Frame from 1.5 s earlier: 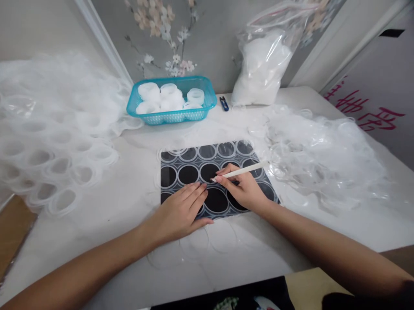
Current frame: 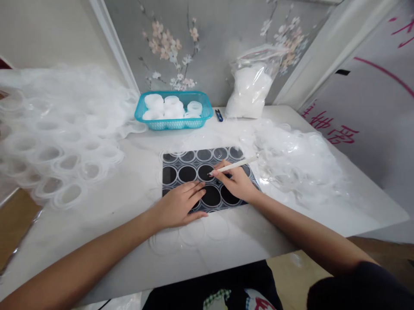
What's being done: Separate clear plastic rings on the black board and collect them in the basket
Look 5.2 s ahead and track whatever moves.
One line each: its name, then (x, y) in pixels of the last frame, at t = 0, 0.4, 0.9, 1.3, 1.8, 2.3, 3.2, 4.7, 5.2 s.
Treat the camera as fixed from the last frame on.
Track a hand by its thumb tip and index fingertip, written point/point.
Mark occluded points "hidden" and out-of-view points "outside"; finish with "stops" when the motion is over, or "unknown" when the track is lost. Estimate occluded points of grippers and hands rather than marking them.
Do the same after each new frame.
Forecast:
white pen-shaped craft tool: (231, 166) (230, 171) (227, 200) (248, 138) (243, 169) (252, 175) (268, 164) (256, 148) (253, 150)
left hand: (207, 217)/(205, 191) (208, 216)/(206, 191) (209, 220)/(207, 190) (206, 221)/(205, 191) (226, 218)/(222, 189) (231, 211)/(227, 188) (228, 206)/(226, 189) (227, 203)/(228, 190) (227, 165)/(232, 160)
right hand: (214, 172)/(213, 176) (213, 178)/(212, 181) (213, 189)/(209, 192) (222, 141)/(219, 145) (233, 172)/(231, 180) (234, 177)/(230, 178) (243, 168)/(239, 170) (242, 152)/(241, 156) (242, 153)/(240, 157)

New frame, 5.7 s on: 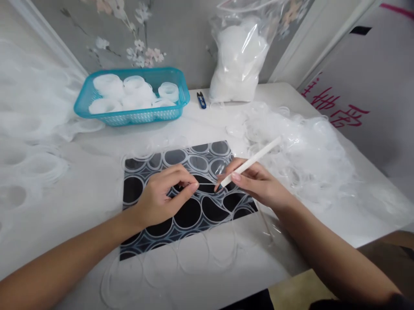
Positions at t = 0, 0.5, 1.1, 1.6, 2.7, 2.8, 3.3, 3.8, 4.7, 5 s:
white pen-shaped craft tool: (250, 162) (246, 168) (275, 145) (245, 152) (255, 163) (258, 170) (255, 173) (275, 195) hidden hidden
left hand: (195, 185)/(196, 188) (190, 187)/(190, 200) (191, 182)/(191, 180) (162, 156)/(158, 158) (230, 221)/(228, 195) (229, 223)/(227, 198) (229, 224)/(227, 199) (227, 225)/(230, 199) unknown
right hand: (231, 176)/(227, 180) (237, 177)/(233, 185) (244, 166)/(241, 168) (233, 159)/(242, 170) (234, 170)/(230, 173) (238, 178)/(234, 179) (239, 177)/(234, 179) unknown

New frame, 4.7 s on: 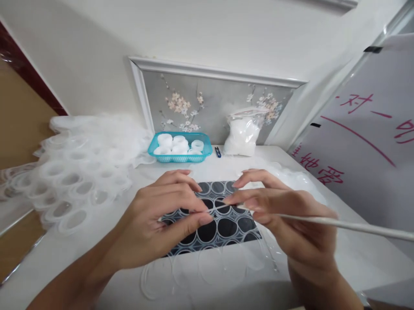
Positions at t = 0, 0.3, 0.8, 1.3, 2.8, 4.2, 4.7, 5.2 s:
white pen-shaped craft tool: (330, 223) (337, 248) (344, 224) (226, 175) (244, 189) (285, 253) (363, 222) (274, 165)
clear plastic sheet of die-cut rings: (207, 229) (207, 229) (207, 229) (207, 229) (207, 229) (207, 229) (209, 212) (216, 183)
single clear plastic ring: (219, 207) (223, 211) (221, 214) (197, 187) hidden hidden hidden hidden
left hand: (206, 215)/(204, 220) (204, 217)/(213, 223) (199, 210)/(203, 217) (202, 191)/(203, 178) (160, 145)/(156, 148) (172, 253)/(169, 245) (118, 253)/(101, 252) (105, 94)/(98, 99)
right hand: (255, 217)/(249, 213) (265, 224)/(251, 229) (267, 228)/(261, 233) (228, 172)/(225, 176) (232, 190)/(227, 193) (278, 269)/(276, 271) (329, 257)/(315, 258) unknown

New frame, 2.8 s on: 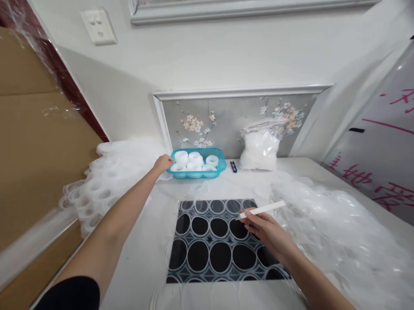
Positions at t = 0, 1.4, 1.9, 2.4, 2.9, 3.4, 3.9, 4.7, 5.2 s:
white pen-shaped craft tool: (262, 210) (323, 305) outside (295, 185) (261, 161) (245, 204) (200, 210) (219, 184) (225, 216)
clear plastic sheet of die-cut rings: (220, 254) (220, 254) (218, 240) (224, 206) (220, 203) (219, 216) stops
left hand: (177, 160)/(174, 164) (182, 277)/(180, 267) (127, 271)/(116, 266) (116, 142)/(119, 138) (185, 177)/(183, 175) (184, 236)/(187, 225) (182, 252)/(187, 240) (181, 254)/(188, 241) (192, 274)/(197, 243)
right hand: (247, 210)/(243, 213) outside outside unknown

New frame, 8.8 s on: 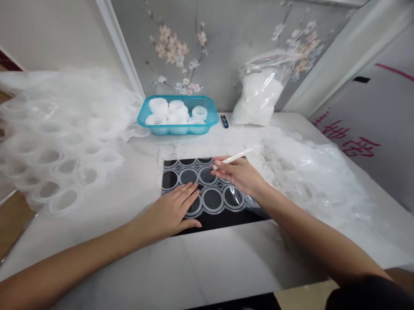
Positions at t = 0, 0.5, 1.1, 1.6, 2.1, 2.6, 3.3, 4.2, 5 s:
white pen-shaped craft tool: (234, 158) (208, 167) (211, 213) (237, 179) (237, 197) (238, 181) (232, 182) (340, 139) (251, 167)
left hand: (201, 228)/(200, 194) (197, 238)/(193, 199) (200, 240)/(191, 202) (201, 232)/(203, 200) (201, 231)/(204, 199) (201, 231)/(204, 200) (198, 230)/(202, 201) (202, 230)/(202, 200) (232, 220)/(226, 191)
right hand: (217, 161)/(214, 162) (185, 180)/(190, 181) (194, 190)/(192, 194) (212, 181)/(212, 181) (210, 186)/(208, 187) (212, 183)/(211, 185) (210, 184)/(210, 185) (302, 130)/(299, 131) (230, 173)/(229, 177)

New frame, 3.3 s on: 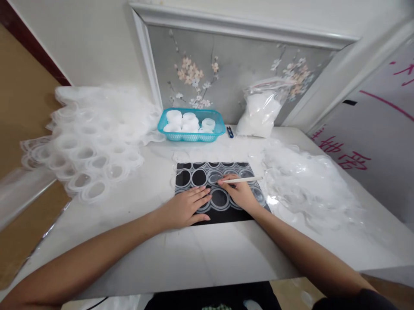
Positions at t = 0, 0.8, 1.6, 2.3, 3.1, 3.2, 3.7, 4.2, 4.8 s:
white pen-shaped craft tool: (238, 181) (329, 148) (255, 170) (305, 160) (279, 174) (279, 174) (266, 204) (308, 147) (290, 198)
left hand: (209, 220)/(212, 197) (212, 219)/(212, 196) (238, 213)/(232, 190) (237, 219)/(233, 191) (239, 216)/(236, 193) (239, 216)/(236, 192) (238, 217)/(236, 193) (237, 218)/(236, 194) (237, 218)/(240, 198)
right hand: (219, 182)/(218, 183) (298, 140)/(295, 141) (236, 174)/(235, 178) (276, 152)/(271, 152) (255, 175)/(252, 178) (255, 174)/(252, 178) (249, 187)/(246, 186) (290, 153)/(292, 155) (262, 196)/(258, 196)

